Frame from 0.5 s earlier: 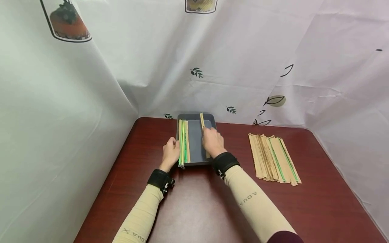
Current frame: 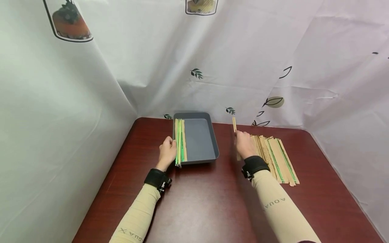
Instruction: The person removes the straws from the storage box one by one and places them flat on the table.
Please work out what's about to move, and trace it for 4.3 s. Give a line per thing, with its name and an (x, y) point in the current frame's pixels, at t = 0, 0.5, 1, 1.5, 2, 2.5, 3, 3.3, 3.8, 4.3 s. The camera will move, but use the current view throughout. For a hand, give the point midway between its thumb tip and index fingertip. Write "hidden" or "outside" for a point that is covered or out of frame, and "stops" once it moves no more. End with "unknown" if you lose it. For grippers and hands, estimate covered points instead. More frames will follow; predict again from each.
brown paper-wrapped straw: (236, 139) (250, 153) (252, 156) stops
yellow-green wrapped straw: (179, 142) (179, 142) (179, 142) (179, 142) (179, 142) (179, 142) (180, 141) (183, 142) (184, 142) (213, 129)
right hand: (236, 137) (252, 152) (255, 155) (254, 154) (235, 131) (193, 124) (179, 138) (181, 139) (183, 138) (212, 126)

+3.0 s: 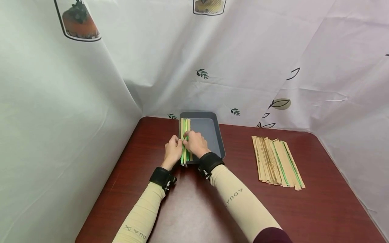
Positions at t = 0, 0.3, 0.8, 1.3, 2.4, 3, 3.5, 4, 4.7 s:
yellow-green wrapped straw: (185, 142) (188, 143) (189, 142) (218, 130) (253, 155) stops
right hand: (184, 138) (186, 140) (187, 138) (217, 126) (256, 154) (257, 148) (237, 125) (202, 130) (193, 141)

